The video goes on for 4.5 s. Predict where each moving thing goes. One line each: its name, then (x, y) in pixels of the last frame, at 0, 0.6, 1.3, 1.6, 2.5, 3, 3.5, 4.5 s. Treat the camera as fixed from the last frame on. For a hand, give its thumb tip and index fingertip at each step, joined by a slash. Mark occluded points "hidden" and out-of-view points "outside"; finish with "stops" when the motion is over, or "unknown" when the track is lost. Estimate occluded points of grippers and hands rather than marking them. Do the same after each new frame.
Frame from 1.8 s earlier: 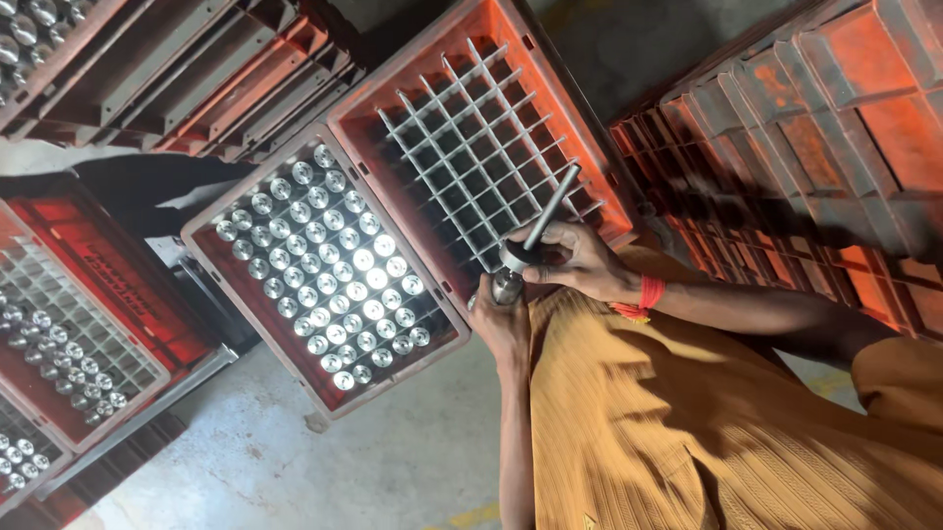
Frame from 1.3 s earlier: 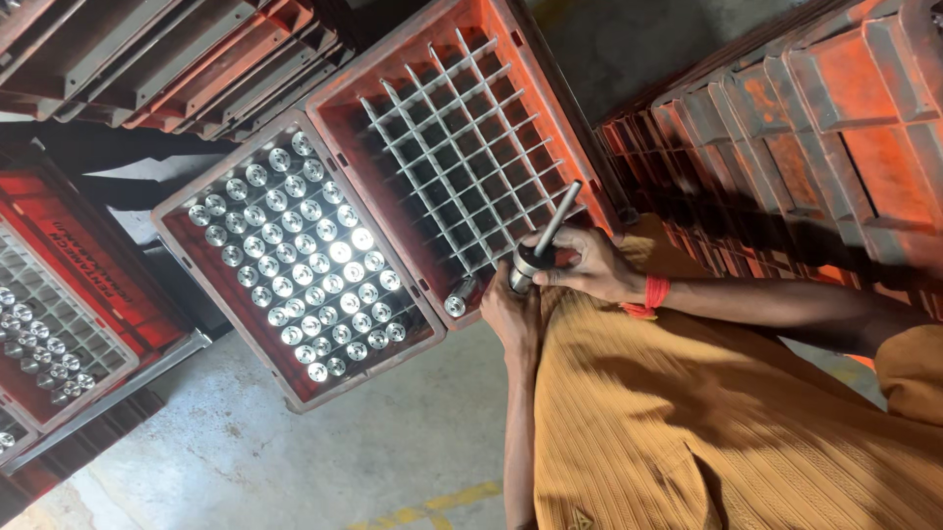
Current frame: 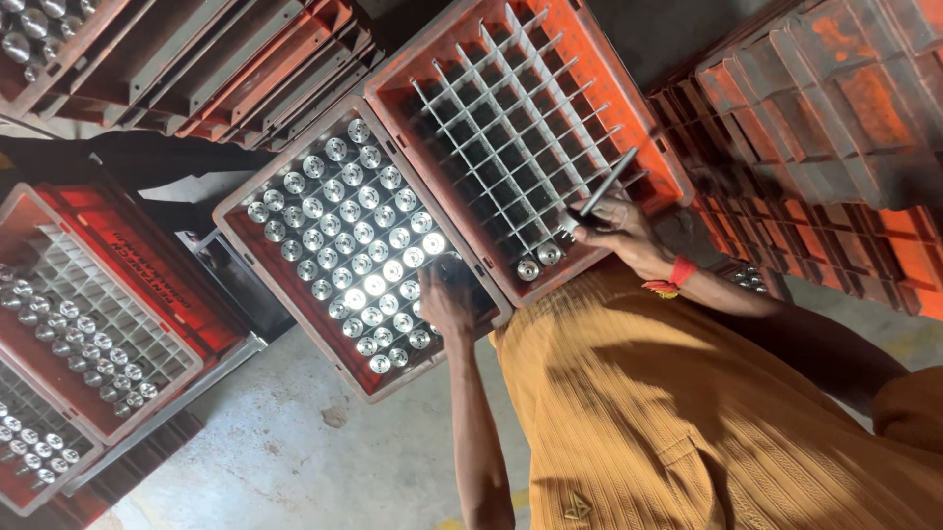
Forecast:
metal gauge with long rod handle: (592, 203) (575, 197) (621, 152) (625, 166) (569, 208) (587, 211) (638, 147) (576, 206)
shiny metal cylinder: (448, 266) (544, 259) (562, 247) hidden hidden hidden (569, 240) (569, 240)
shiny metal cylinder: (433, 243) (433, 243) (433, 243) (433, 243) (471, 257) (575, 254) (589, 227) hidden
shiny metal cylinder: (421, 222) (421, 222) (421, 222) (421, 222) (421, 222) (421, 222) (421, 222) (473, 253)
left hand: (461, 274)/(436, 261) (562, 249)/(544, 245) (574, 259)/(555, 228) (530, 267)/(528, 250) (492, 248)/(488, 251) (599, 258)/(582, 243) (583, 253)/(582, 235) (498, 240)/(491, 254)
right hand: (579, 237)/(574, 210) (571, 240)/(556, 208) (610, 193)/(599, 168) (614, 201)/(604, 177) (563, 242)/(550, 213) (591, 251)/(569, 223) (623, 181)/(613, 164) (569, 241)/(555, 216)

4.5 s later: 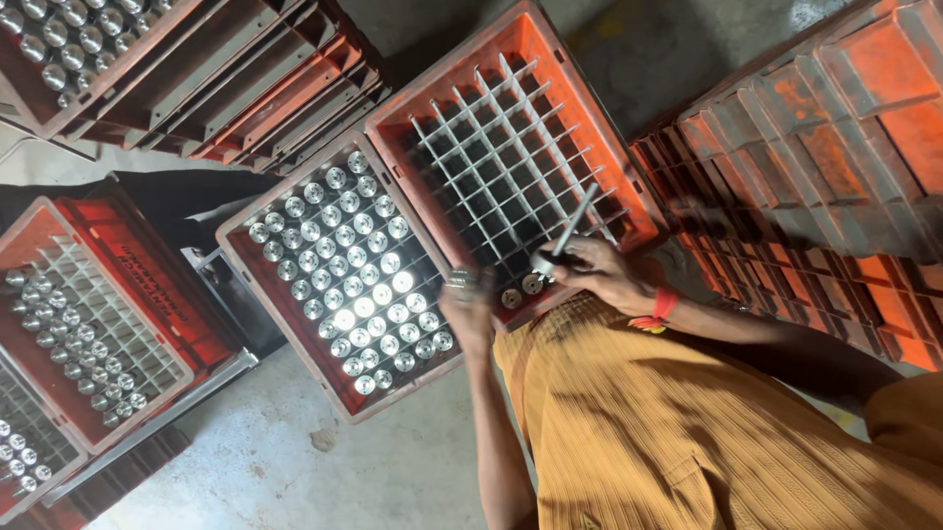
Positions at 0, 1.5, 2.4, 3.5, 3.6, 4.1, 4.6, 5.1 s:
metal gauge with long rod handle: (563, 240) (625, 219) (565, 248) (677, 188) (674, 196) (626, 228) (564, 245) (567, 257)
shiny metal cylinder: (463, 281) (594, 248) stops
shiny metal cylinder: (398, 227) (396, 228) (543, 295) (620, 233) stops
shiny metal cylinder: (385, 206) (385, 206) (385, 206) (385, 206) (385, 206) (377, 217) (508, 291) (554, 301)
left hand: (487, 269)/(481, 282) (409, 225)/(381, 217) (568, 297)/(546, 283) (543, 275)/(539, 261) (472, 261)/(466, 251) (386, 217)/(361, 212) (529, 280)/(517, 279) (578, 306)/(546, 286)
right hand: (554, 274)/(543, 249) (606, 249)/(601, 230) (562, 284)/(547, 253) (656, 218)/(652, 196) (650, 226)/(645, 207) (613, 259)/(607, 237) (557, 282)/(548, 251) (571, 283)/(555, 257)

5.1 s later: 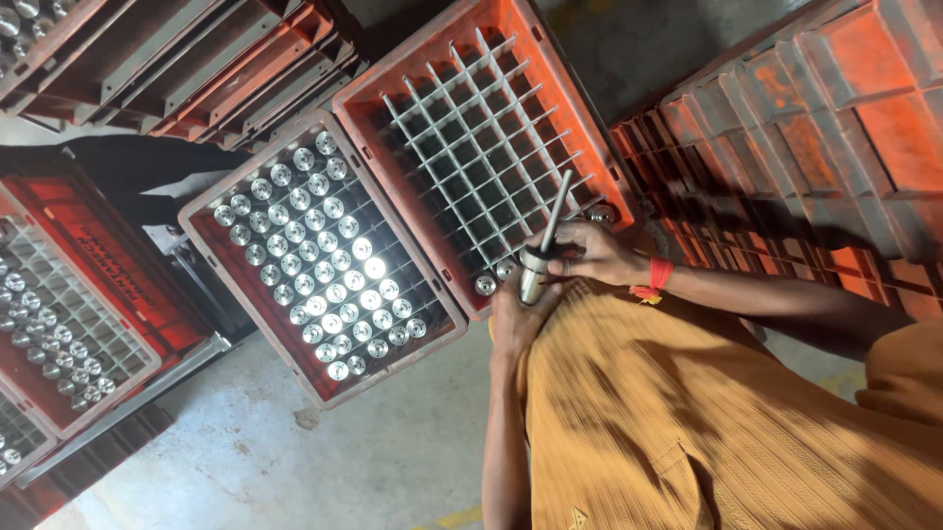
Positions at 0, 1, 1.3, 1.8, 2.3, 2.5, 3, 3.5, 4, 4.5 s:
metal gauge with long rod handle: (547, 238) (598, 224) (593, 238) (531, 249) (580, 172) (589, 184) (598, 226) (596, 240) (524, 246) (562, 198)
shiny metal cylinder: (532, 284) (468, 266) stops
shiny metal cylinder: (334, 168) (335, 167) (311, 245) (514, 289) (467, 262) (456, 246) stops
shiny metal cylinder: (324, 143) (324, 143) (324, 143) (324, 143) (324, 143) (324, 143) (324, 145) (308, 202) (506, 280) (489, 267)
left hand: (557, 288)/(526, 268) (352, 148)/(325, 145) (344, 226)/(318, 218) (541, 291)/(524, 273) (489, 277)/(454, 251) (463, 277)/(459, 244) (322, 143)/(304, 136) (319, 210)/(304, 194) (532, 282)/(514, 268) (502, 285)/(486, 258)
right hand: (550, 266)/(535, 239) (579, 254)/(579, 227) (576, 265)/(573, 240) (531, 286)/(516, 254) (562, 210)/(557, 191) (575, 216)/(571, 196) (582, 254)/(580, 227) (578, 265)/(574, 246) (521, 280)/(510, 248) (548, 232)/(544, 211)

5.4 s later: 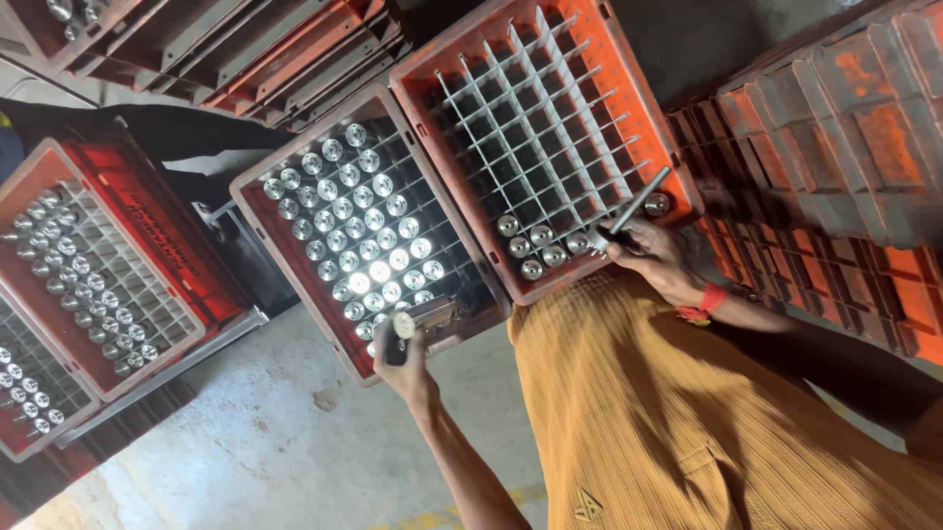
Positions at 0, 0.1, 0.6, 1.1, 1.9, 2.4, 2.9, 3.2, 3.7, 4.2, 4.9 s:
metal gauge with long rod handle: (620, 221) (613, 220) (596, 235) (642, 167) (609, 217) (587, 220) (600, 221) (657, 157) (640, 199) (606, 228) (621, 220)
shiny metal cylinder: (424, 317) (425, 312) (579, 266) (562, 229) stops
shiny metal cylinder: (460, 309) (460, 309) (460, 309) (460, 309) (446, 316) (494, 266) (585, 253) (589, 218) stops
shiny metal cylinder: (428, 298) (428, 298) (428, 298) (428, 298) (428, 298) (428, 298) (428, 298) (428, 298) (417, 310) (422, 318) (618, 258)
left hand: (429, 327)/(405, 305) (434, 311)/(414, 288) (599, 275)/(584, 259) (555, 266)/(560, 229) (455, 312)/(435, 316) (515, 256)/(503, 260) (601, 256)/(580, 243) (584, 254)/(583, 213) (442, 309)/(408, 304) (438, 309)/(420, 295) (633, 268)/(620, 254)
right hand: (605, 250)/(600, 229) (599, 250)/(592, 227) (594, 270)/(578, 240) (623, 203)/(620, 178) (600, 249)/(593, 225) (581, 252)/(571, 223) (598, 252)/(586, 220) (634, 192)/(633, 169) (624, 230)/(621, 208) (593, 261)/(584, 236) (619, 256)/(603, 225)

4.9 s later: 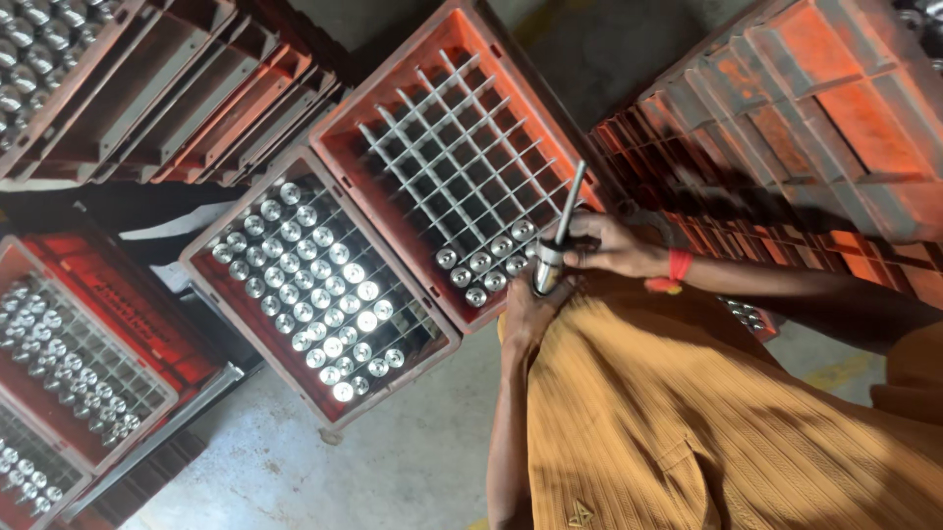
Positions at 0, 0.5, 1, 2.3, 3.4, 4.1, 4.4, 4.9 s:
metal gauge with long rod handle: (560, 233) (612, 155) (598, 200) (572, 229) (571, 208) (512, 237) (532, 242) (576, 186)
shiny metal cylinder: (547, 275) (542, 223) (543, 215) stops
shiny metal cylinder: (393, 358) (393, 358) (393, 358) (558, 266) (565, 199) stops
shiny metal cylinder: (367, 321) (367, 321) (367, 321) (367, 321) (369, 322) (495, 285) (521, 282) (467, 243)
left hand: (574, 279)/(563, 266) (549, 257)/(543, 219) (417, 344)/(387, 343) (584, 267)/(563, 255) (394, 333)/(364, 320) (516, 276)/(492, 268) (548, 285)/(528, 269) (467, 288)/(462, 254)
right hand: (563, 267)/(545, 239) (593, 191)/(589, 168) (584, 233)/(579, 213) (576, 260)/(558, 233) (568, 244)/(558, 219) (510, 273)/(499, 244) (536, 274)/(520, 248) (564, 218)/(559, 196)

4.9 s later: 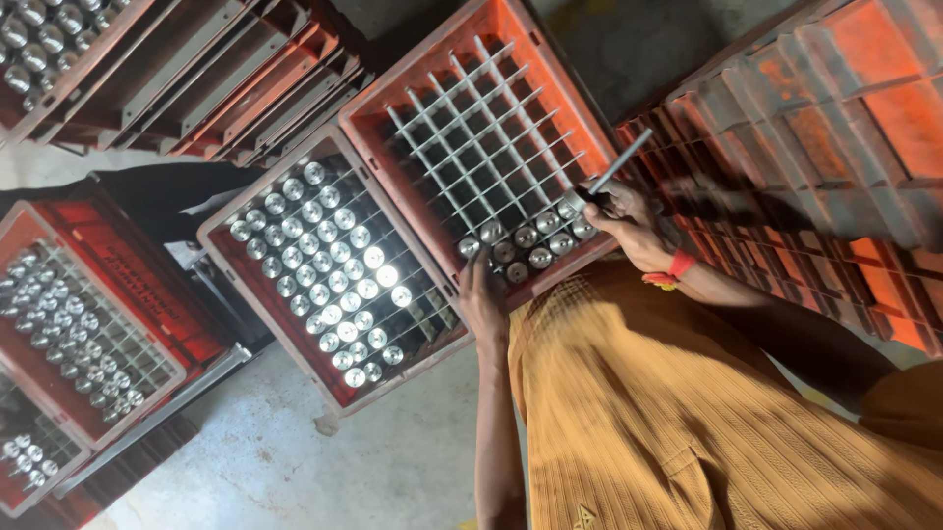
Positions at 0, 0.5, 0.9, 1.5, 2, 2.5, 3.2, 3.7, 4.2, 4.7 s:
metal gauge with long rod handle: (600, 181) (576, 215) (547, 235) (562, 232) (613, 175) (585, 215) (556, 232) (594, 215) (582, 210) (634, 148)
shiny metal cylinder: (401, 296) (404, 297) (429, 295) (547, 280) (512, 217) stops
shiny metal cylinder: (386, 275) (386, 275) (386, 275) (386, 275) (386, 275) (389, 279) (535, 273) (564, 250) (574, 242) (533, 207)
left hand: (485, 279)/(482, 244) (420, 298)/(395, 292) (470, 287)/(460, 290) (570, 285)/(551, 260) (493, 271)/(490, 242) (406, 285)/(381, 281) (557, 277)/(538, 268) (573, 261)/(551, 242) (595, 256)/(571, 236) (522, 248)/(521, 216)
right hand: (586, 213)/(582, 191) (567, 245)/(562, 227) (542, 267)/(533, 243) (568, 258)/(550, 232) (598, 207)/(595, 186) (576, 244)/(571, 223) (550, 268)/(539, 237) (586, 248)/(577, 221) (587, 247)/(570, 217) (616, 182)/(611, 166)

